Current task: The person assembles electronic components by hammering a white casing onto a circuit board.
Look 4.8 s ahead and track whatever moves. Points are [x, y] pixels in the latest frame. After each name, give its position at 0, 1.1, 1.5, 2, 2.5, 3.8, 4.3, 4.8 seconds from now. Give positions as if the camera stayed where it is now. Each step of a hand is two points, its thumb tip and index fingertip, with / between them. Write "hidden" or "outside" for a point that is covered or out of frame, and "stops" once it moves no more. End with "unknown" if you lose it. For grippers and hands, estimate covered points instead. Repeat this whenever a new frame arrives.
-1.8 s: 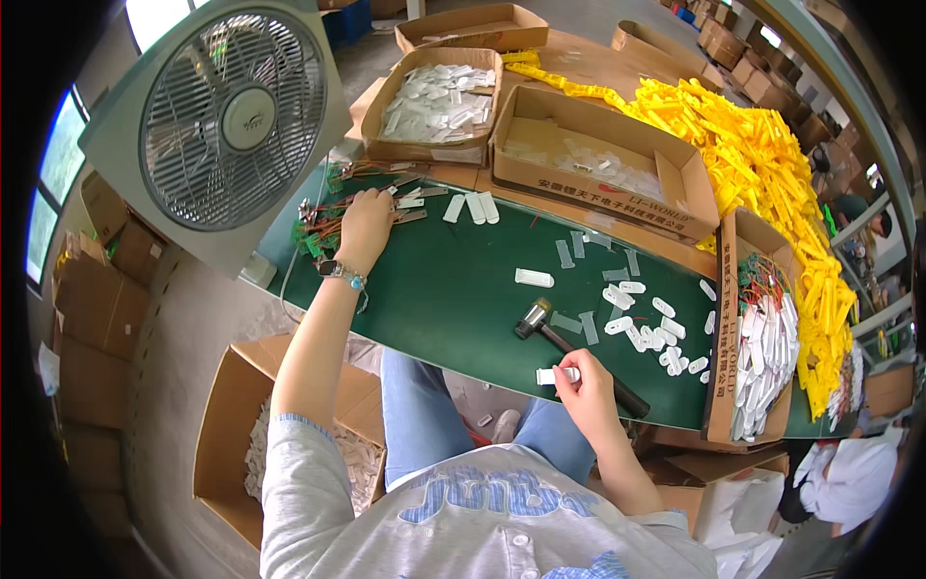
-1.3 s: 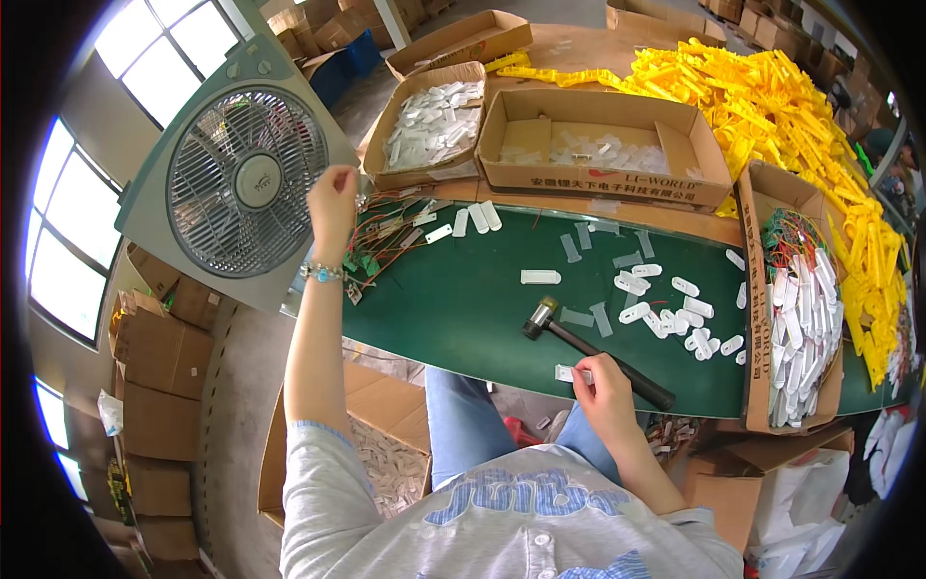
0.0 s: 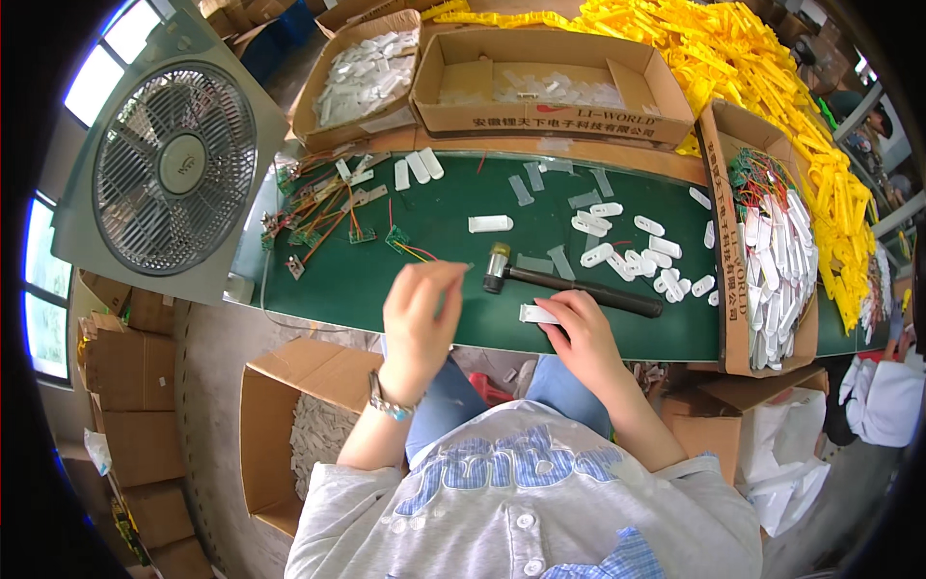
white plastic casing: [540, 314] [521, 319] [522, 320] [522, 319] [525, 322] [518, 327] stops
circuit board with wires: [396, 239] [412, 259] [411, 270] [408, 278] [404, 290] [404, 299] [406, 302] [415, 303]
left hand: [450, 278]/[457, 265] [469, 315]/[477, 303] [474, 324]/[485, 308] [473, 321]/[486, 307] [477, 331]/[490, 313] [485, 353]/[490, 338] [484, 339]/[491, 320] [491, 345]/[502, 312]
right hand: [544, 326]/[541, 299] [541, 336]/[522, 317] [540, 342]/[513, 321] [537, 344]/[516, 320] [540, 346]/[519, 322] [529, 353]/[516, 329] stops

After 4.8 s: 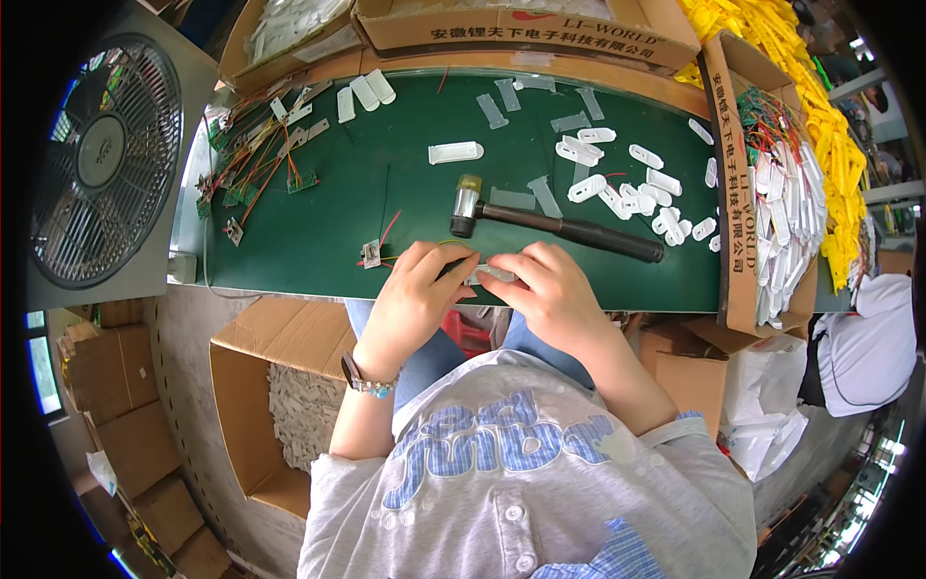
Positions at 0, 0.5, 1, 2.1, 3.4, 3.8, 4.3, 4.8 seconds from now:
translucent plastic cover: [492, 110] [492, 110] [494, 109] [539, 248] [490, 272] stops
black-handled mallet: [547, 224] [547, 224] [547, 224] [547, 224] [547, 224] [547, 224] [583, 212] [584, 290]
right hand: [503, 298]/[485, 277] [512, 290]/[493, 276] [507, 117]/[512, 106] [573, 278]/[553, 256] [509, 286]/[492, 271] [552, 265]/[545, 236] [613, 259]/[624, 235] [629, 314]/[631, 292]

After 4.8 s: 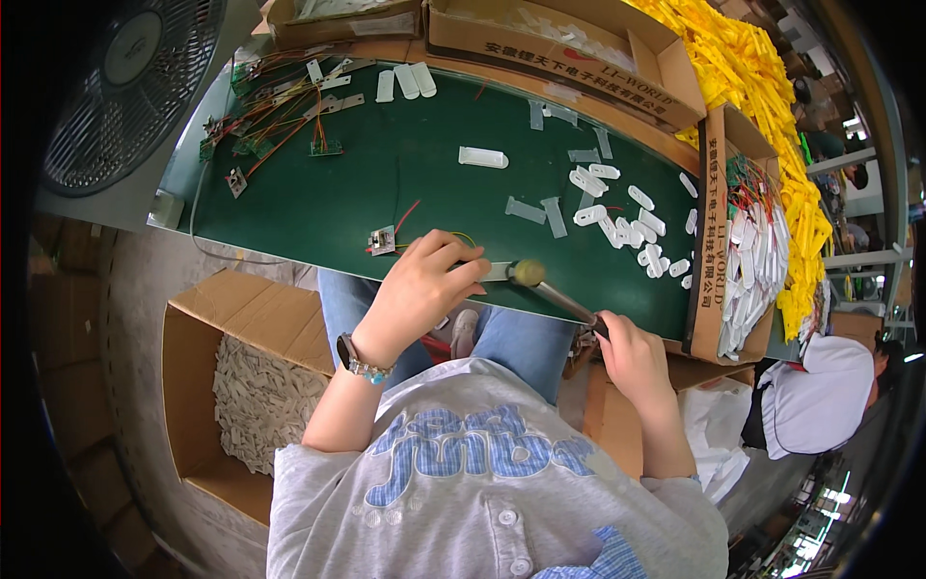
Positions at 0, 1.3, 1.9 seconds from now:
white plastic casing: [499, 271] [498, 272] [506, 231]
circuit board with wires: [382, 240] [377, 246] [412, 237]
translucent plastic cover: [501, 271] [499, 272] [507, 232]
black-handled mallet: [570, 305] [581, 233] [596, 243]
left hand: [475, 291]/[480, 269] [474, 294]/[469, 253] [485, 323]/[496, 288]
right hand: [606, 333]/[611, 312] [594, 285]/[611, 260] [512, 244]/[504, 216]

